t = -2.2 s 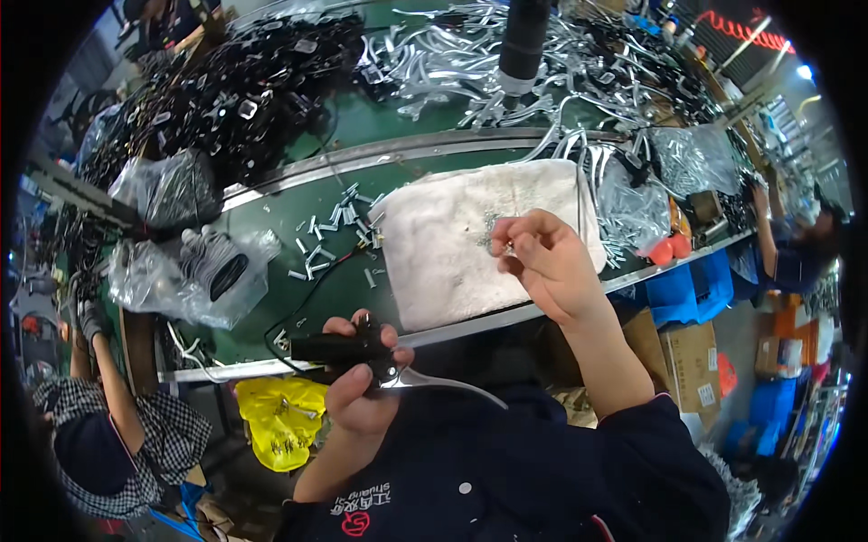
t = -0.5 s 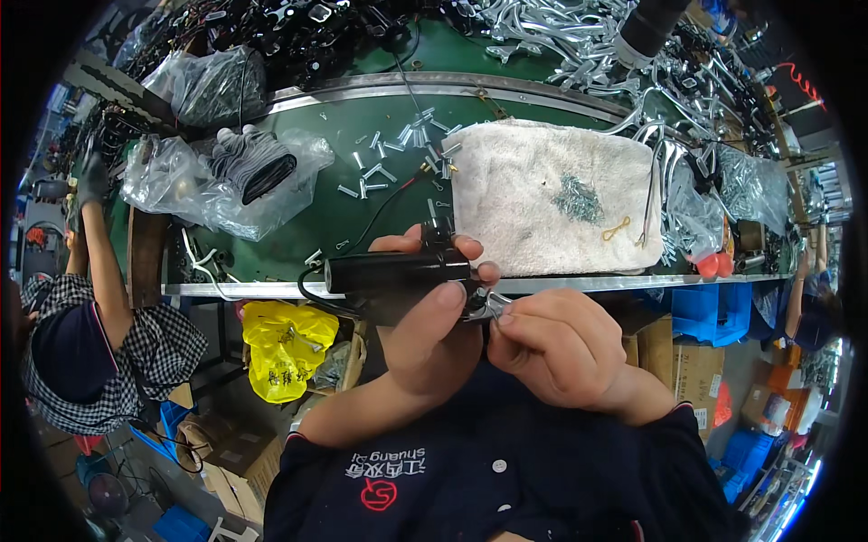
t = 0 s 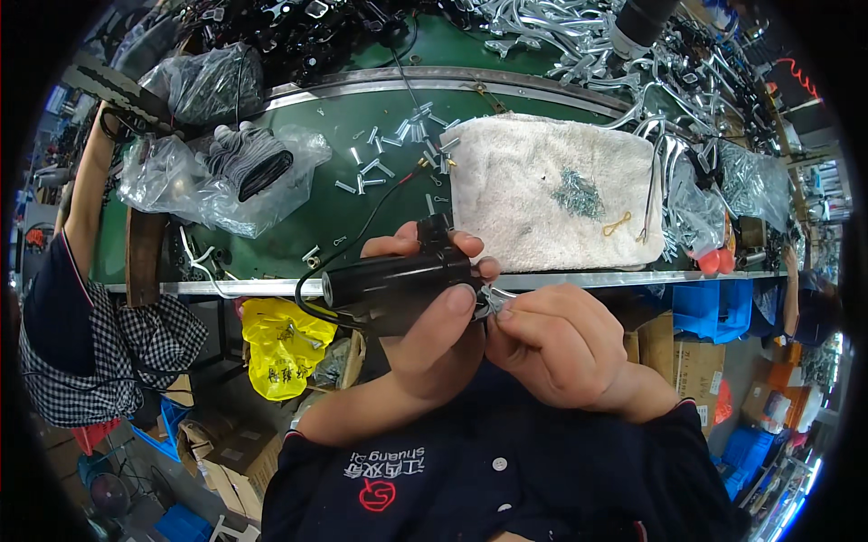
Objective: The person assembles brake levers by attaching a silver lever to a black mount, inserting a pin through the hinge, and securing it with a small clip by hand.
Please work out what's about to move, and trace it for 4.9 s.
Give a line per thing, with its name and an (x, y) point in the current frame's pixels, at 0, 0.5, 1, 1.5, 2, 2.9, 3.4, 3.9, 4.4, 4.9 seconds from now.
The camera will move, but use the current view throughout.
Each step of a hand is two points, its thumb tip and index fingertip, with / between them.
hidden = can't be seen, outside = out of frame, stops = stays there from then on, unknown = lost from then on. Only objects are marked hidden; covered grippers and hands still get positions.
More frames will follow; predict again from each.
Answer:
black brake mount with silver lever and cable: (423, 280) (421, 297) (422, 299) (422, 305) (415, 300) (419, 306) (428, 297) (417, 287) stops
small metal clip: (494, 309) (489, 318) (471, 302) (471, 315) (471, 316) (478, 320) (494, 303) (507, 288) (511, 286) (516, 278)
left hand: (466, 299)/(398, 234) (477, 325)/(384, 258) (452, 355)/(375, 263) (459, 339)/(380, 279) (447, 326)/(375, 265) (448, 340)/(382, 282) (478, 309)/(400, 268) (477, 298)/(402, 260) (483, 295)/(410, 257) (485, 291)/(413, 254)
right hand: (505, 313)/(513, 314) (498, 321)/(510, 320) (483, 332)/(484, 313) (498, 341)/(480, 325) (496, 348)/(490, 324) (495, 351)/(497, 330) (489, 310)/(494, 302) (511, 292)/(518, 280) (518, 286)/(523, 276) (527, 278)/(533, 265)

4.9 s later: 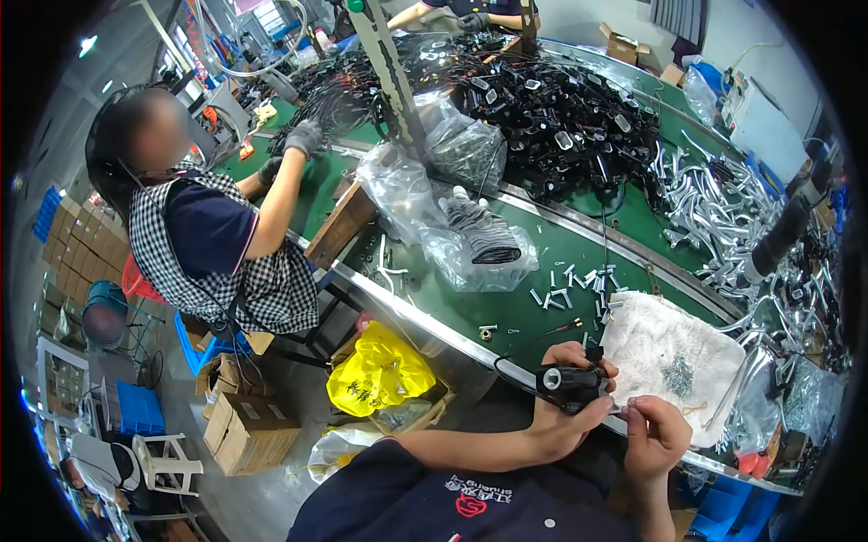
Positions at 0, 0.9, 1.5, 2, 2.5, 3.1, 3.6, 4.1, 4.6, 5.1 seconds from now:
black brake mount with silver lever and cable: (576, 385) (568, 374) (539, 380) (549, 380) (568, 378) (574, 361) (585, 375) (581, 388) (580, 392) (578, 394)
small metal clip: (623, 409) hidden hidden hidden hidden hidden (610, 412) (606, 420) stops
left hand: (608, 406)/(583, 364) (597, 397)/(570, 352) (572, 397)/(545, 359) (581, 402)/(557, 362) (598, 400)/(573, 355) (593, 383)/(574, 334) (595, 393)/(583, 343) (596, 409)/(575, 355) (600, 415)/(572, 359) (595, 418)/(569, 360)
right hand: (628, 413)/(637, 405) (614, 393)/(615, 387) (597, 394)/(596, 386) (608, 395)/(609, 388) (630, 390)/(631, 387) (623, 400)/(639, 393) (608, 419)/(618, 420) (604, 429)/(616, 429) (600, 432)/(613, 431) (593, 436)/(606, 426)

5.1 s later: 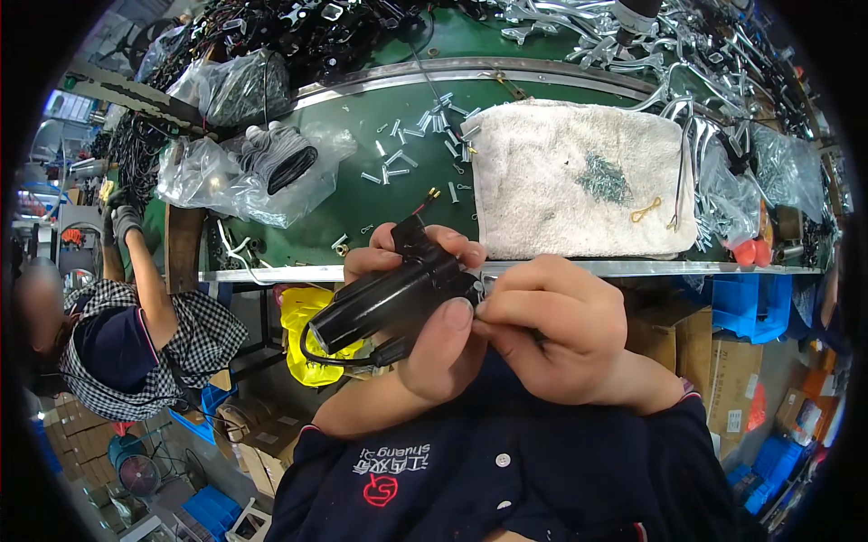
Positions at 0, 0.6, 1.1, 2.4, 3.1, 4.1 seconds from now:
black brake mount with silver lever and cable: (416, 287) (411, 298) (416, 296) (785, 100) hidden hidden
left hand: (463, 309)/(382, 249) (455, 327)/(382, 261) (460, 320)/(392, 256) (578, 303)/(586, 250) (494, 230)/(495, 207) (379, 7)/outside
right hand: (486, 327)/(488, 312) (482, 325)/(481, 318) (480, 322)/(480, 311) (756, 159)/(745, 172) (677, 130)/(682, 116) (685, 141)/(686, 136)

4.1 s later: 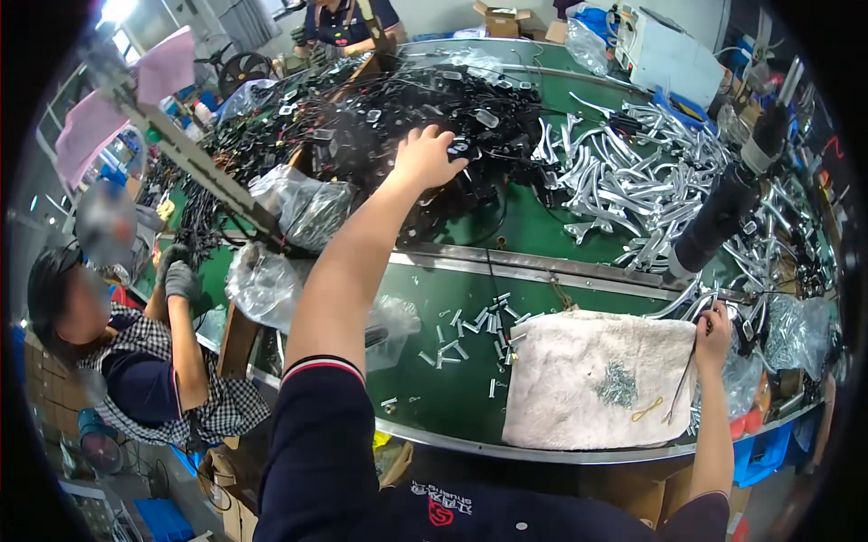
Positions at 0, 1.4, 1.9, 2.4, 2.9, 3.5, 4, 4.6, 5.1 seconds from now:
black brake mount with cable: (454, 148) (507, 192) hidden hidden hidden hidden (470, 240) stops
silver lever: (700, 304) (704, 302) (709, 297) (714, 293) (545, 433) (588, 433) (552, 437) (558, 437) (563, 446)
left hand: (461, 167)/(449, 138) (490, 242)/(524, 232) (576, 228)/(579, 216) (525, 258)/(532, 241) (512, 438)/(522, 408) outside unknown
right hand: (704, 322)/(706, 316) (700, 321)/(702, 316) (689, 318)/(690, 315) (689, 305)/(690, 301) (542, 439)/(561, 407) (555, 450)/(550, 449) (545, 436)/(542, 447) (548, 437)/(546, 449) (554, 435)/(550, 453)

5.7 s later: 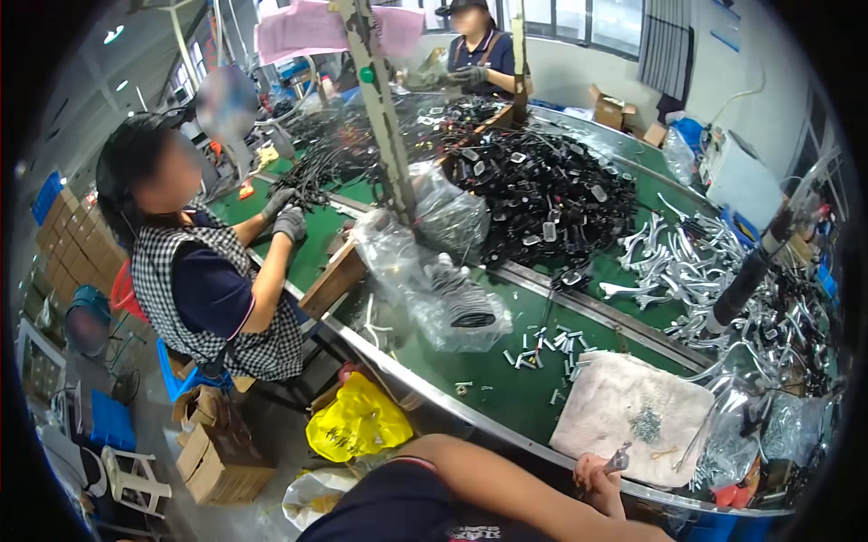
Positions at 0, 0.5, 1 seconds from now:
silver lever: (617, 462) (588, 440) (586, 449)
left hand: outside (583, 450)/(589, 428) (582, 455)/(586, 439)
right hand: (599, 470)/(588, 478) (567, 462)/(562, 452) (575, 462)/(564, 459)

